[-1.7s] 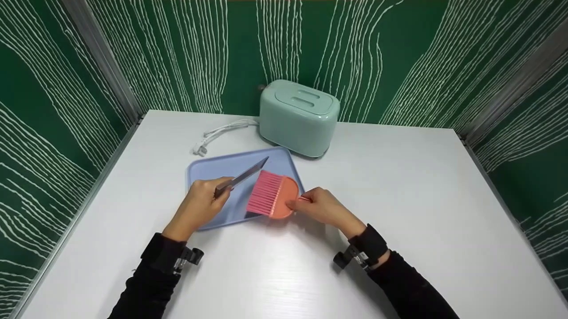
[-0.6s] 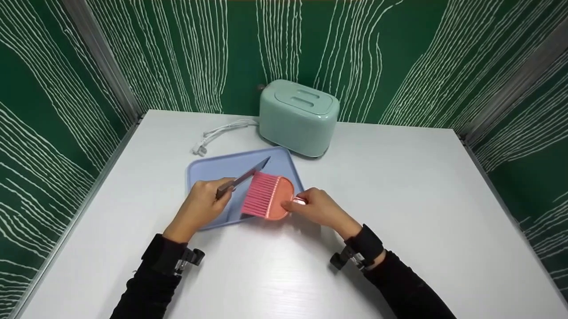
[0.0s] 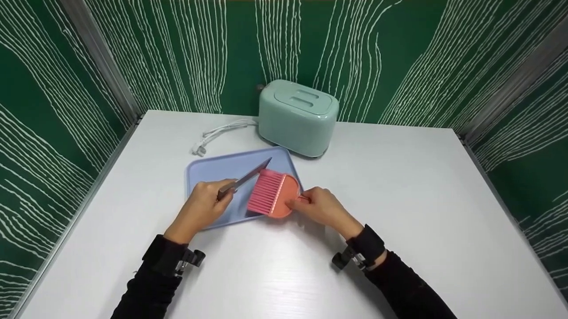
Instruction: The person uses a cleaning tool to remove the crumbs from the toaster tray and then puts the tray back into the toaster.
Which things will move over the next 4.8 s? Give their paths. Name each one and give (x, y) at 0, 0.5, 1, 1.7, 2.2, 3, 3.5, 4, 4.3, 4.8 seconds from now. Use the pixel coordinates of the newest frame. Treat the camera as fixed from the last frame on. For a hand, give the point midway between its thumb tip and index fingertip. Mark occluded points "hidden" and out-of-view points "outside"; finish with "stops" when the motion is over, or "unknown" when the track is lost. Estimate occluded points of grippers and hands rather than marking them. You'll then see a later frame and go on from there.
orange hand brush with pink bristles: (279, 195) (268, 205) (266, 198) (288, 187) (286, 190) (286, 197) (304, 186) (321, 181) (338, 178) (359, 178)
metal toaster crumb tray: (246, 176) (243, 174) (233, 183) (236, 173) (239, 172) (242, 172) stops
left hand: (249, 187) (245, 186) (249, 189) (235, 186) (235, 189) (239, 189) (239, 185) (240, 185) stops
right hand: (310, 205) (295, 214) (299, 208) (319, 198) (319, 201) (319, 207) (333, 199) (345, 194) (361, 190) (381, 192)

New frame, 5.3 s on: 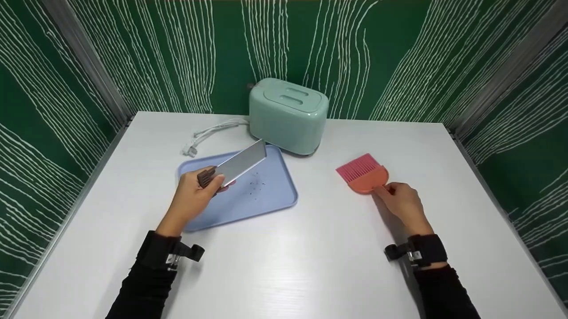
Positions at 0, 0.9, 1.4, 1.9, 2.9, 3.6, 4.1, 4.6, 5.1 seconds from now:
metal toaster crumb tray: (235, 164) (248, 156) (266, 153) (295, 156) (315, 150) (309, 154) (316, 151) (328, 152) (348, 153)
left hand: (236, 177) (252, 165) (267, 163) (291, 168) (320, 165) (324, 170) (336, 168) (346, 172) (332, 139)
right hand: (390, 192) (391, 191) (376, 183) (336, 175) (323, 171) (333, 172) (344, 164) (354, 162) (373, 165)

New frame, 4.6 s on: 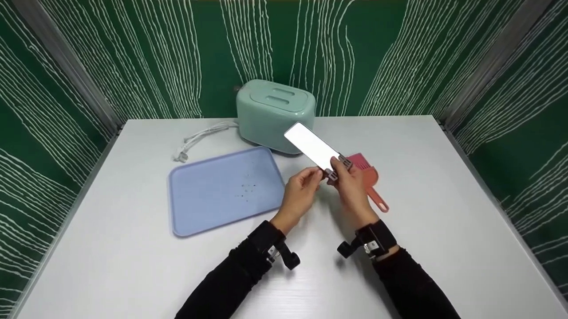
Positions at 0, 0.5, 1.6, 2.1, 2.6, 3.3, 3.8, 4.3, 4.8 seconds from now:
metal toaster crumb tray: (316, 150) (337, 150) (335, 154) (332, 151) (330, 148) (323, 146) (319, 145) stops
left hand: (334, 169) (318, 138) (314, 110) stops
right hand: (342, 159) (361, 161) (359, 159) (356, 155) (353, 149) (346, 146) (343, 151) (343, 146) (336, 149)

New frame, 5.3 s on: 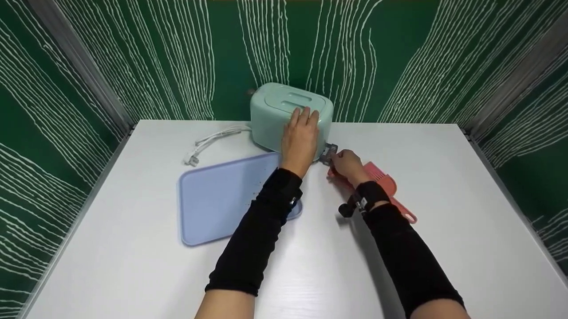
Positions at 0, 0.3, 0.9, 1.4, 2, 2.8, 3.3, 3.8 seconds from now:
right hand: (345, 157) (341, 156) (340, 155) (337, 154) (334, 154) stops

